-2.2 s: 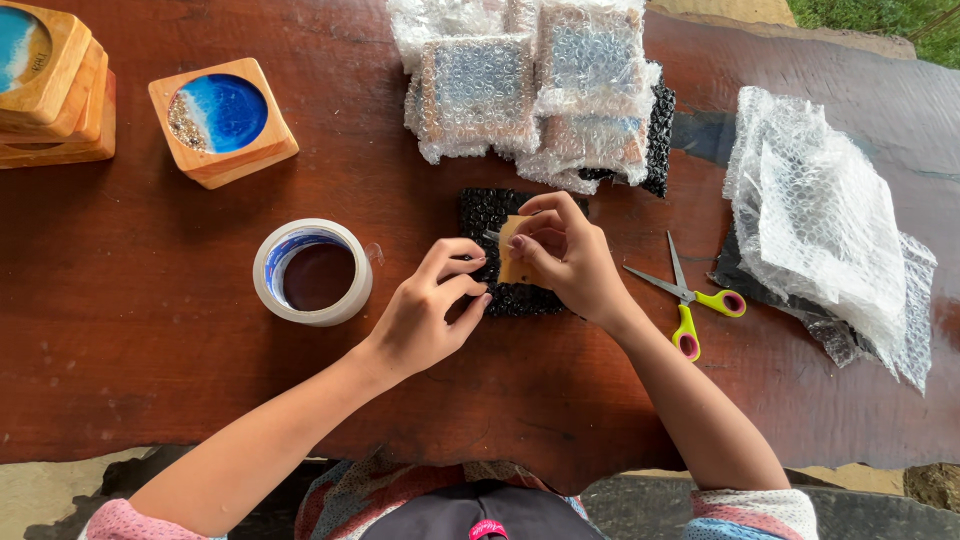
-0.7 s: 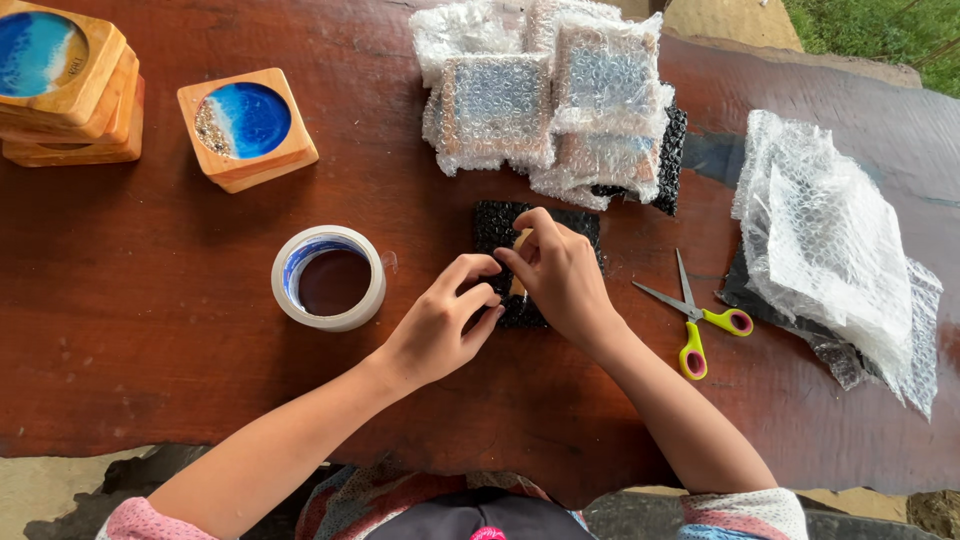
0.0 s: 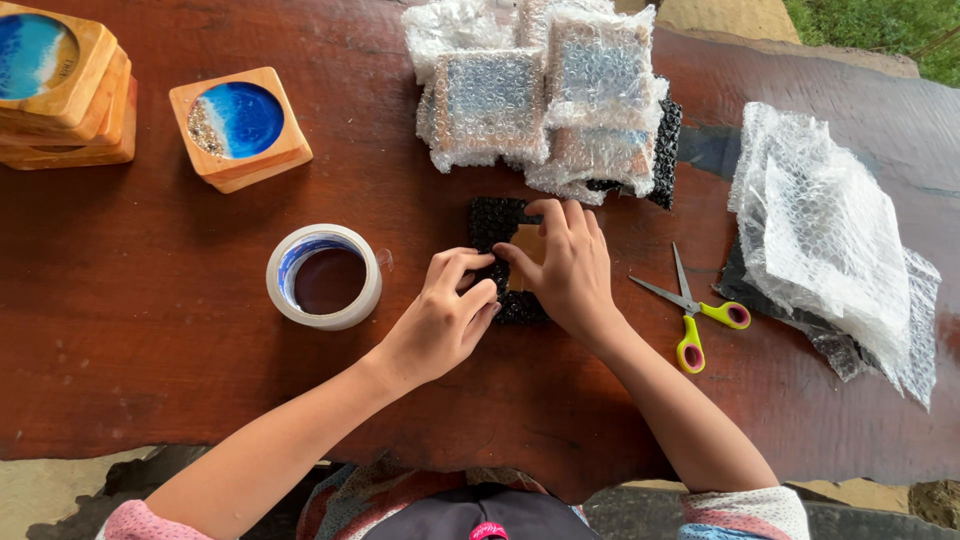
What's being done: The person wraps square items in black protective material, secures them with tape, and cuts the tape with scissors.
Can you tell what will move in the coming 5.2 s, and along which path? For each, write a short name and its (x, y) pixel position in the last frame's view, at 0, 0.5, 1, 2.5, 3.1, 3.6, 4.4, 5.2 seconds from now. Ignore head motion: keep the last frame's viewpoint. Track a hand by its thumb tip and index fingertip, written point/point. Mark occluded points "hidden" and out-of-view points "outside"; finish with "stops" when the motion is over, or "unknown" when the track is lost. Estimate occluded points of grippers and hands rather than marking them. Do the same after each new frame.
roll of clear tape: (324, 276) (324, 276) (324, 276) (498, 234) (485, 249) (473, 237) (473, 261) (453, 272)
yellow-green handled scissors: (691, 307) (691, 307) (691, 307) (669, 192) (624, 212) (579, 271) (615, 231) (564, 257)
left hand: (493, 302)/(482, 304) (501, 303)/(491, 300) (499, 303)/(499, 289) (512, 253)/(496, 231) (500, 274)/(489, 248) (493, 254)/(475, 234) (491, 268)/(490, 241) (474, 257)/(482, 186)
right hand: (497, 246)/(531, 213) (522, 239)/(537, 216) (528, 262)/(539, 213) (573, 236)/(619, 192) (533, 221)/(579, 213) (513, 233)/(550, 251) (537, 211)/(579, 214) (566, 338)/(559, 257)

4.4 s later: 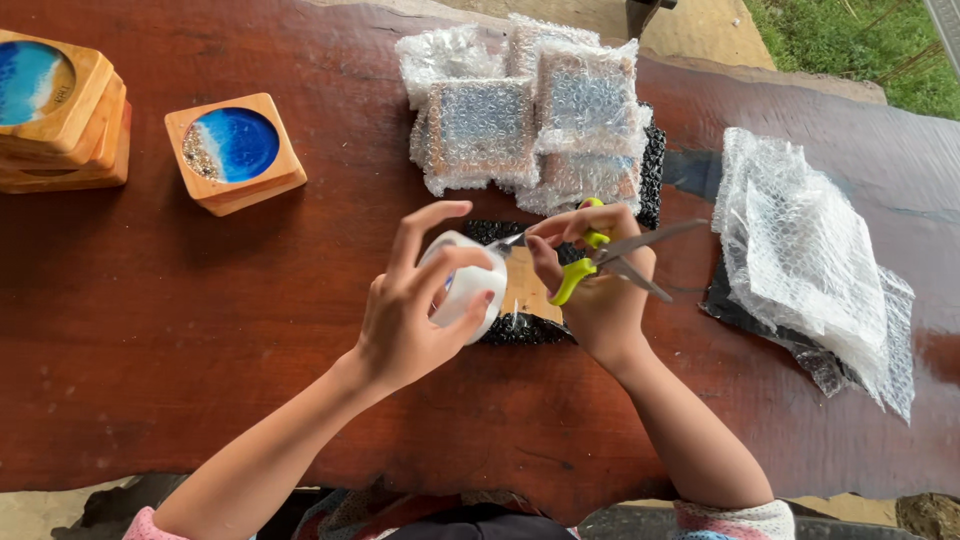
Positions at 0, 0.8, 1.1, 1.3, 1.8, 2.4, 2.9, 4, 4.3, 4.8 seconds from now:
roll of clear tape: (465, 285) (445, 296) (452, 312) (450, 314) (452, 315) (355, 253) (342, 260) stops
yellow-green handled scissors: (602, 258) (553, 281) (543, 286) (544, 287) (547, 296) (679, 293) (671, 299) stops
small piece of clear tape: hidden hidden hidden hidden (498, 231) (441, 198) (465, 222) (513, 284) (530, 292) (600, 251)
left hand: (483, 291)/(481, 266) (465, 281)/(474, 212) (476, 309)/(487, 238) (476, 313)/(486, 240) (479, 321)/(485, 230) (406, 263)/(431, 189) (469, 284)/(463, 214) (505, 291)/(521, 286) (514, 305)/(486, 242) (489, 347)/(494, 296)
right hand: (527, 236)/(567, 240) (556, 359)/(549, 278) (545, 360)/(544, 296) (546, 357)/(554, 307) (550, 365)/(567, 315) (687, 335)/(706, 321) (634, 271)/(640, 241) (517, 290)/(515, 275) (538, 291)/(549, 256) (574, 346)/(637, 246)

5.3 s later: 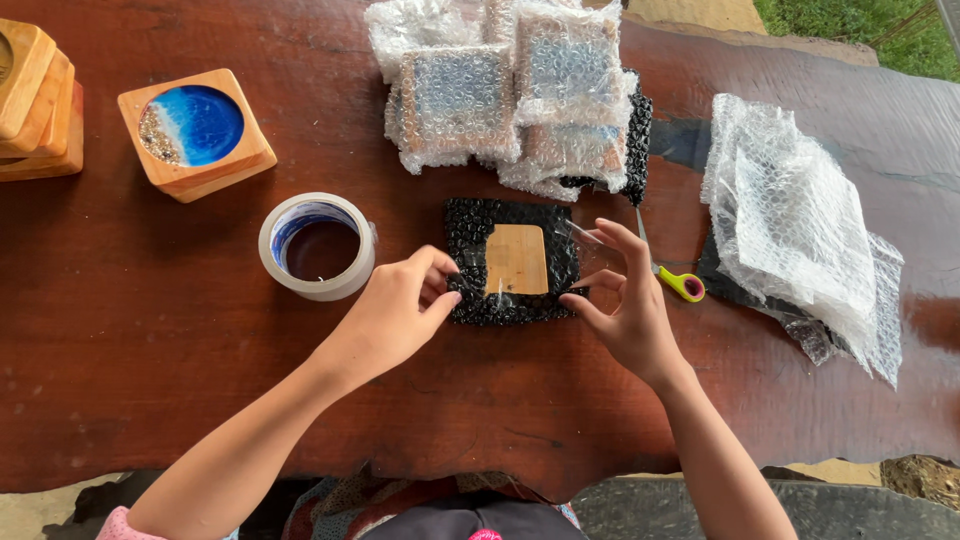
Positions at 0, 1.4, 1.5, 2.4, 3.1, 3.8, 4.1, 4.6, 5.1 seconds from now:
wooden coaster in black bubble wrap: (513, 262) (508, 265) (508, 264) (499, 258) (490, 261) (490, 257) (482, 253) (483, 236) (477, 244)
small piece of clear tape: (582, 233) (588, 258) (584, 258) (569, 236) (557, 203) (578, 192) (563, 184) (550, 177) (421, 136)
left hand: (451, 299)/(450, 272) (533, 320)/(539, 323) (527, 321)/(532, 326) (511, 309)/(553, 295) (513, 312)/(530, 316) (472, 316)/(475, 318) (485, 315)/(459, 319) (461, 287)/(455, 288) (459, 294)/(451, 297)
right hand: (567, 295)/(607, 220) (549, 303)/(612, 259) (546, 304)/(607, 264) (528, 300)/(578, 261) (544, 266)/(571, 225) (534, 265)/(584, 210) (525, 256)/(575, 198) (508, 237)/(547, 189) (440, 193)/(426, 140)

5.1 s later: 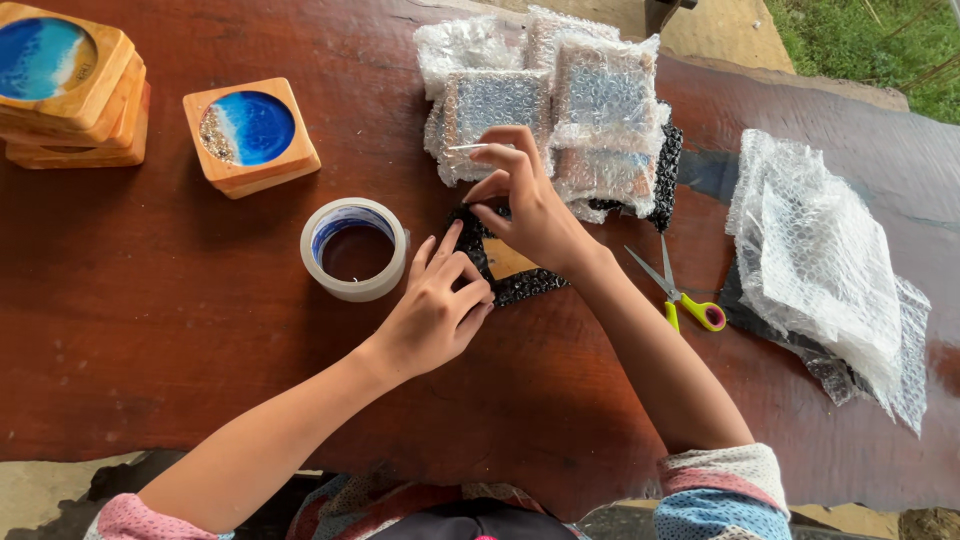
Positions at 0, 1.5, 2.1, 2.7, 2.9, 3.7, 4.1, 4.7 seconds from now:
wooden coaster in black bubble wrap: (510, 255) (521, 262) (522, 258) (521, 258) (521, 258) (528, 259) (539, 284) (539, 301)
small piece of clear tape: (466, 148) (522, 246) (504, 264) (503, 274) hidden hidden hidden hidden
left hand: (487, 302)/(479, 304) (487, 294)/(500, 246) (487, 294)/(500, 246) (488, 287)/(499, 244) (488, 286)/(499, 242) (490, 287)/(498, 249) (530, 352)/(503, 300) (516, 272)/(500, 234)
right hand: (478, 204)/(472, 153) (530, 272)/(528, 206) (508, 287)/(489, 237) (507, 287)/(508, 214) (506, 277)/(512, 216) (499, 273)/(489, 251) (585, 258)/(598, 240) (586, 283)/(590, 280)

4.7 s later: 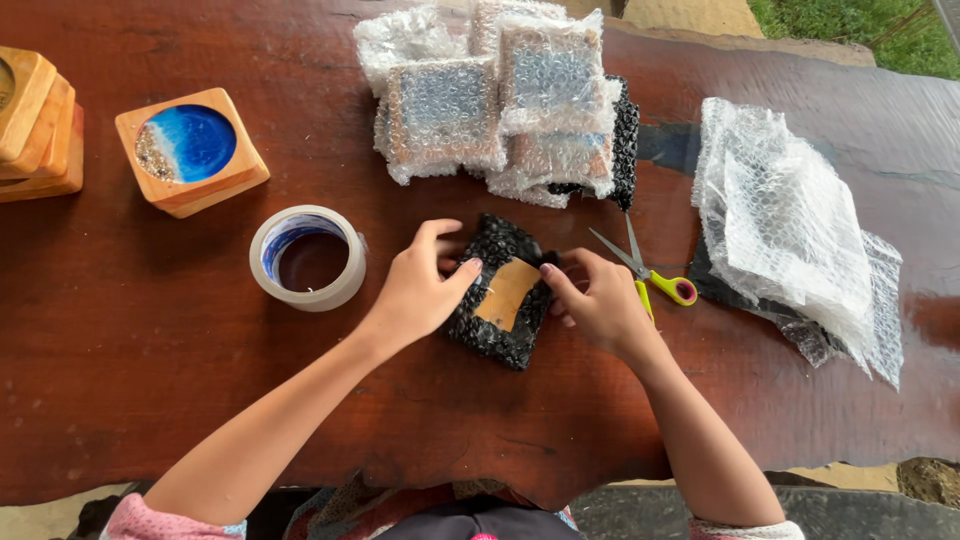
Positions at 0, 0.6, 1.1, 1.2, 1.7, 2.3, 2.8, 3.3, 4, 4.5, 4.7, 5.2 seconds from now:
wooden coaster in black bubble wrap: (504, 293) (498, 286) (492, 300) (490, 302) (488, 289) (480, 299) (470, 305) (474, 307) (451, 303) stops
roll of clear tape: (307, 258) (307, 258) (307, 258) (307, 258) (307, 258) (307, 258) (307, 258) (307, 258) (377, 235) (399, 237) (399, 231) (412, 247)
left hand: (476, 265)/(459, 229) (462, 250)/(466, 245) (467, 258)/(476, 250) (467, 260)/(477, 256) (468, 236)/(472, 245) (461, 268)/(481, 252) (464, 270)/(481, 264) (449, 269)/(484, 250) (422, 259)/(378, 214) (421, 278)/(409, 221) (424, 272)/(407, 219) (432, 286)/(417, 234)
right hand: (549, 270)/(555, 266) (544, 261)/(535, 245) (547, 267)/(541, 261) (543, 268)/(538, 263) (526, 280)/(528, 248) (509, 279)/(517, 270) (512, 280)/(519, 279) (369, 251)/(363, 227) (404, 242)/(404, 235) (434, 244)/(438, 248) (443, 232)/(446, 234) (438, 260)/(455, 250)

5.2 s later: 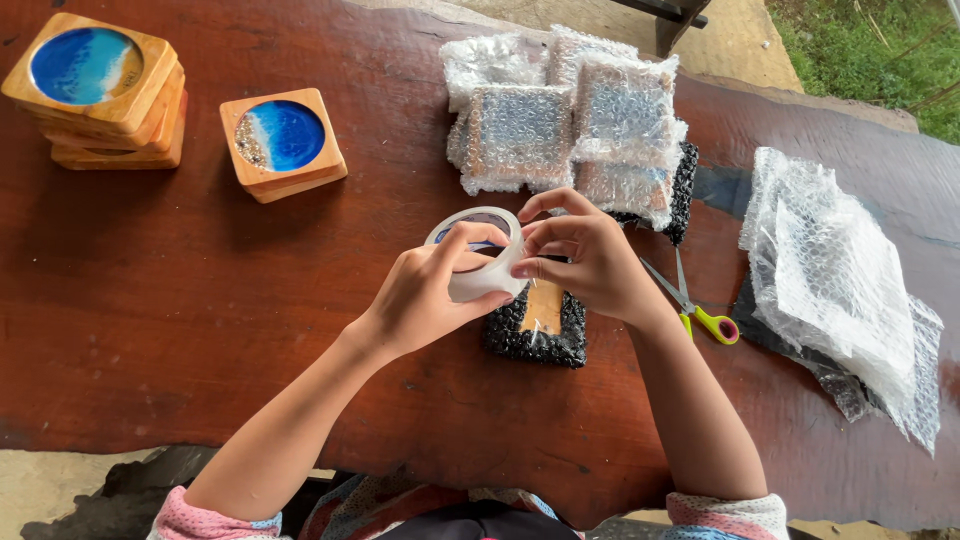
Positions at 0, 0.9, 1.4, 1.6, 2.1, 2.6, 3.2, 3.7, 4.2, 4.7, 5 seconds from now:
roll of clear tape: (477, 255) (467, 249) (472, 244) (475, 245) (493, 265) (484, 258) (466, 254) (469, 280) (471, 289) (478, 278) (479, 287)
left hand: (502, 294)/(498, 243) (504, 282)/(493, 238) (506, 276)/(495, 238) (509, 279)/(494, 238) (504, 272)/(494, 235) (497, 254)/(472, 199) (476, 243)/(460, 211) (483, 247)/(470, 247) (488, 248)/(481, 255) (500, 249)/(501, 253) (501, 259)/(525, 239)
right hand: (511, 270)/(527, 262) (510, 259)/(514, 240) (517, 245)/(523, 220) (527, 236)/(526, 220) (529, 223)/(532, 205) (518, 227)/(512, 221) (517, 245)/(501, 241) (505, 253)/(515, 216) (504, 243)/(497, 240) (531, 214)/(520, 223) (536, 218)/(540, 220)

